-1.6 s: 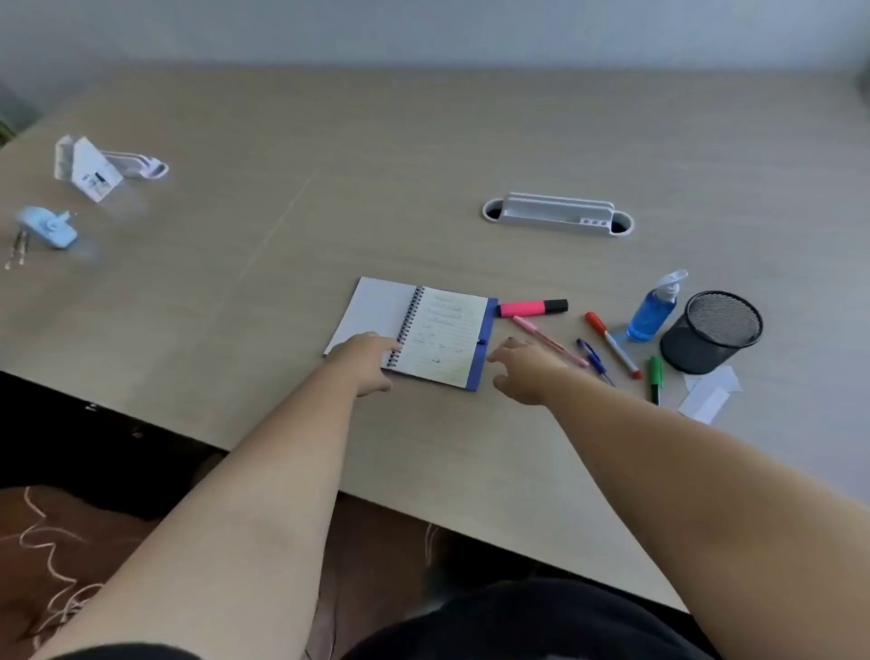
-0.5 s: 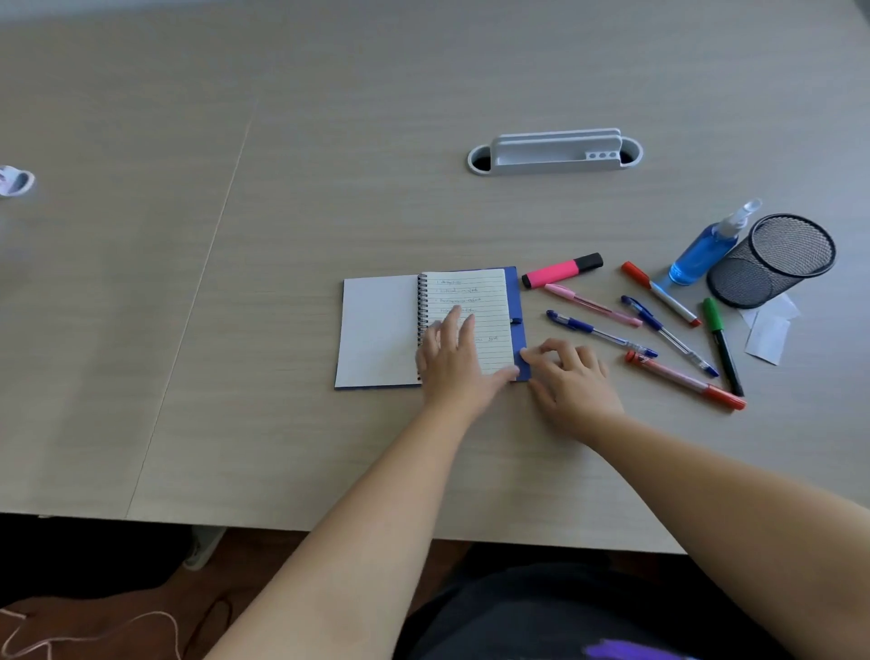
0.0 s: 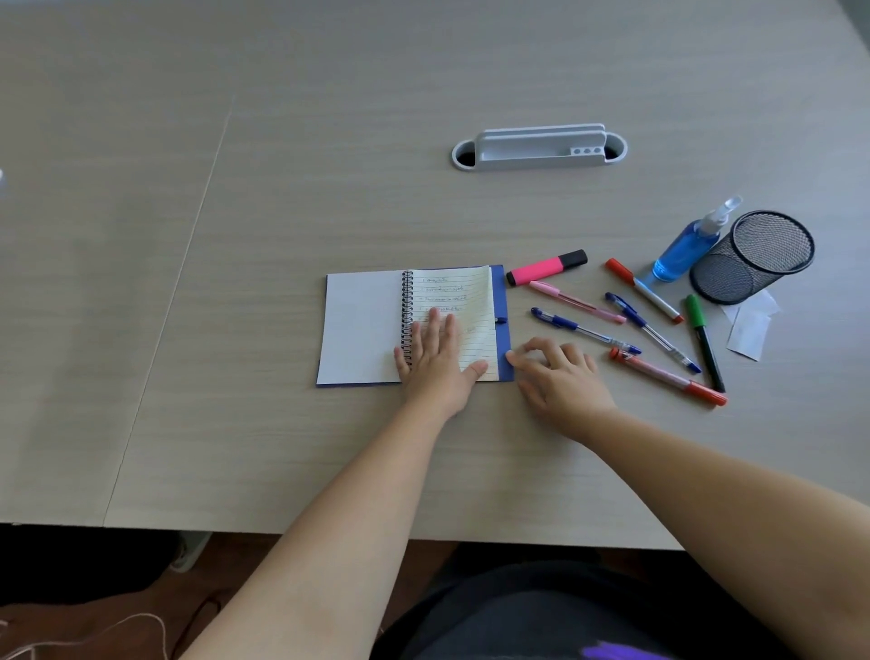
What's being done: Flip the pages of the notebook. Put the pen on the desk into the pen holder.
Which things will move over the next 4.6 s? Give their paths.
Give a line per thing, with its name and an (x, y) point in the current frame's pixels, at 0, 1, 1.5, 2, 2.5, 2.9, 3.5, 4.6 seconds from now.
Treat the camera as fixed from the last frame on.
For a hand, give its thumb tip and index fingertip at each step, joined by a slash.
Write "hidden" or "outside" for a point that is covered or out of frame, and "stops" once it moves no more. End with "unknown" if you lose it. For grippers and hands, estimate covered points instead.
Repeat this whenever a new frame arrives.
blue ballpoint pen: (585, 331) (585, 331) (585, 331) (585, 331) (574, 341) (634, 316) (787, 229) (763, 265)
red pen with translucent barrel: (667, 377) (667, 377) (667, 377) (667, 377) (708, 375) outside outside (833, 255)
left hand: (481, 357)/(447, 314) (387, 354)/(364, 322) (421, 366)/(389, 330) (546, 350)/(561, 313) (539, 338)/(558, 311) (633, 314)/(640, 270) (867, 184)/(855, 173) (649, 337)/(664, 321)
right hand: (520, 380)/(508, 356) (520, 381)/(510, 356) (521, 379)/(509, 354) (639, 369)/(626, 340) (689, 392)/(683, 383) (798, 315)/(799, 315) (849, 239)/(825, 245) (723, 370)/(728, 349)

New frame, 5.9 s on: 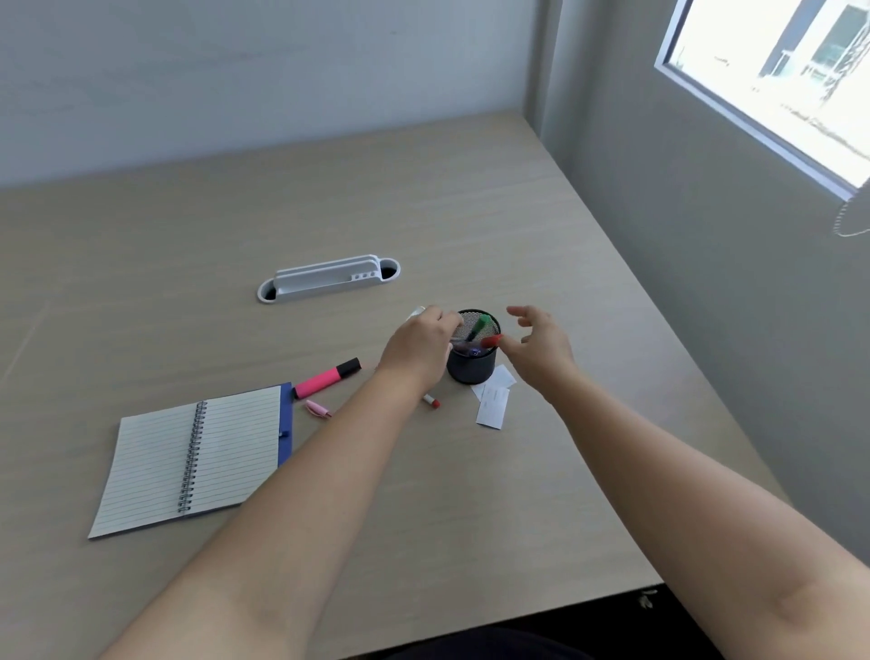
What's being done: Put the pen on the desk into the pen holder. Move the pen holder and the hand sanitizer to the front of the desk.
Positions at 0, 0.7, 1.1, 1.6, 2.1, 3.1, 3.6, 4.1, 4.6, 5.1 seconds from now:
blue ballpoint pen: (462, 343) (479, 348) (479, 348) (479, 348) (479, 348) hidden hidden hidden hidden hidden
light pink pen: (319, 411) (340, 423) (335, 429) (440, 345) (278, 287) stops
gray marker with orange-red cap: (430, 400) (404, 376) (431, 419) (533, 304) (279, 271) stops
pink highlighter with black cap: (326, 378) (326, 378) (326, 378) (326, 378) (326, 378) (356, 370) (369, 347) (401, 397) (267, 300) (267, 300)
black mesh pen holder: (472, 347) (472, 347) (472, 347) (472, 347) (472, 347) (470, 344) (457, 365) (427, 414) (361, 409) (291, 344)
left hand: (442, 343)/(453, 324) (336, 413)/(327, 437) (334, 423)/(332, 438) (432, 351)/(430, 346) (441, 346)/(450, 308) (344, 387)/(346, 372) (374, 352)/(363, 346) (410, 402)/(391, 382) (317, 413)/(331, 391) (263, 350)/(265, 335)
right hand: (496, 337)/(508, 311) (411, 408)/(402, 386) (433, 444)/(433, 427) (498, 305)/(500, 309) (517, 322)/(510, 305) (450, 365)/(485, 337) (445, 393)/(472, 350) (419, 449)/(436, 389) (355, 437)/(367, 389) (293, 360)/(296, 325)

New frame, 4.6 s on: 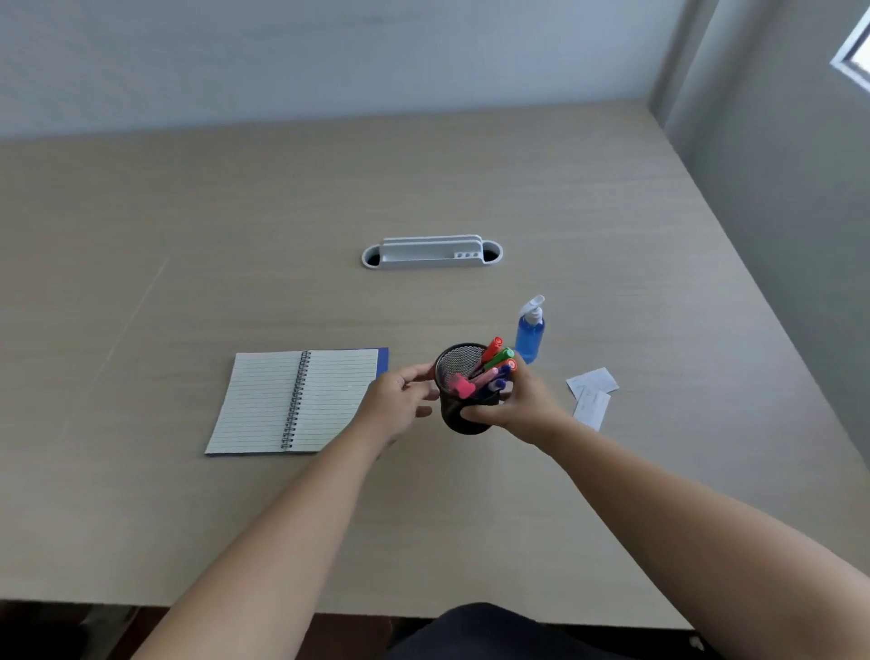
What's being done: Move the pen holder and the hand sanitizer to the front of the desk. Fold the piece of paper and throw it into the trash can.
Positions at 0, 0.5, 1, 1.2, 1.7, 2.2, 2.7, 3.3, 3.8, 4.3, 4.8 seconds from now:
black mesh pen holder: (469, 388) (401, 311) (385, 273) stops
blue hand sanitizer bottle: (530, 332) (530, 332) (530, 332) (530, 332) (530, 332) (527, 324) (472, 272) (460, 254) stops
small white paper slips: (591, 396) (591, 396) (591, 396) (591, 396) (591, 396) (591, 396) (591, 396) (591, 396) (591, 396) (597, 391) (610, 404)
left hand: (428, 383)/(444, 365) (379, 313)/(380, 299) (357, 279)/(366, 263) (356, 280)/(364, 260) (423, 370)/(424, 345) (448, 364)/(428, 331) (448, 365)/(429, 329) (449, 368)/(429, 332) (448, 366)/(430, 334) (568, 395)/(563, 371) (597, 418)/(593, 395)
right hand: (464, 414)/(479, 369) (407, 328)/(412, 294) (393, 281)/(396, 258) (390, 278)/(394, 256) (473, 376)/(470, 368) (512, 329)/(535, 320) (471, 281)/(476, 270) (457, 261)/(464, 250) (535, 325)/(536, 308) (589, 419)/(614, 373) (591, 419)/(619, 396)

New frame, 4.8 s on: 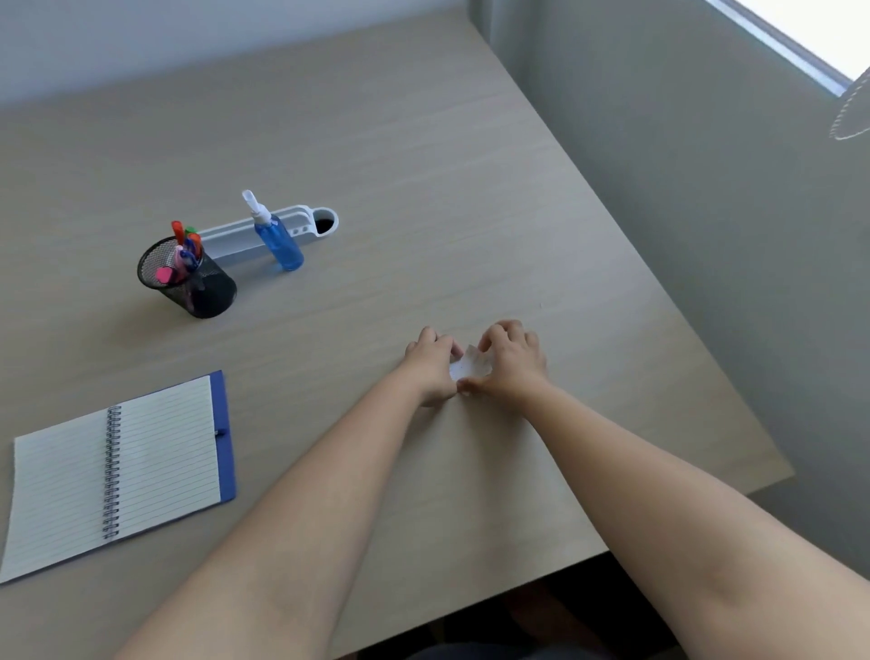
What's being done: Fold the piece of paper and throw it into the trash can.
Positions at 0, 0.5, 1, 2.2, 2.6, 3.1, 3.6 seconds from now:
small white paper slips: (469, 363) (472, 366) (474, 366) (481, 393) (651, 509) (759, 636) (682, 591)
left hand: (464, 378)/(457, 354) (464, 387)/(454, 355) (464, 386)/(461, 356) (468, 401)/(456, 387) (626, 496)/(628, 479) (729, 563)/(760, 553) (716, 546)/(762, 499)
right hand: (458, 382)/(483, 347) (480, 377)/(481, 331) (481, 383)/(475, 347) (486, 402)/(492, 398) (664, 509)/(667, 509) (765, 642)/(771, 638) (712, 604)/(716, 605)

